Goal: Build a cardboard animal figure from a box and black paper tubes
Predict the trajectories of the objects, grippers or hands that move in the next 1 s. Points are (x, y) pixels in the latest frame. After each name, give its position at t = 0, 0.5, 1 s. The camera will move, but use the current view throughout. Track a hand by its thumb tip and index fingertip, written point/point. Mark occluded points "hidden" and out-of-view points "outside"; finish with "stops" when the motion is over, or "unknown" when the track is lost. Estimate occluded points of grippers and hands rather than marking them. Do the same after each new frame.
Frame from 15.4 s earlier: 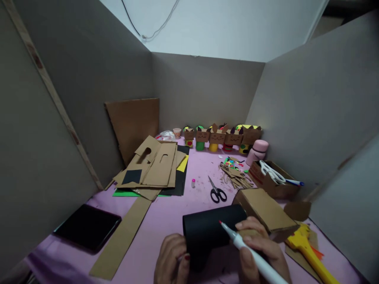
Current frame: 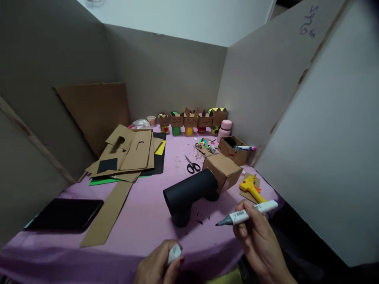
white marker with purple end: (249, 213) (226, 213) (210, 205)
right hand: (243, 200)/(240, 211) (203, 207)/(197, 205) (191, 198)/(187, 203)

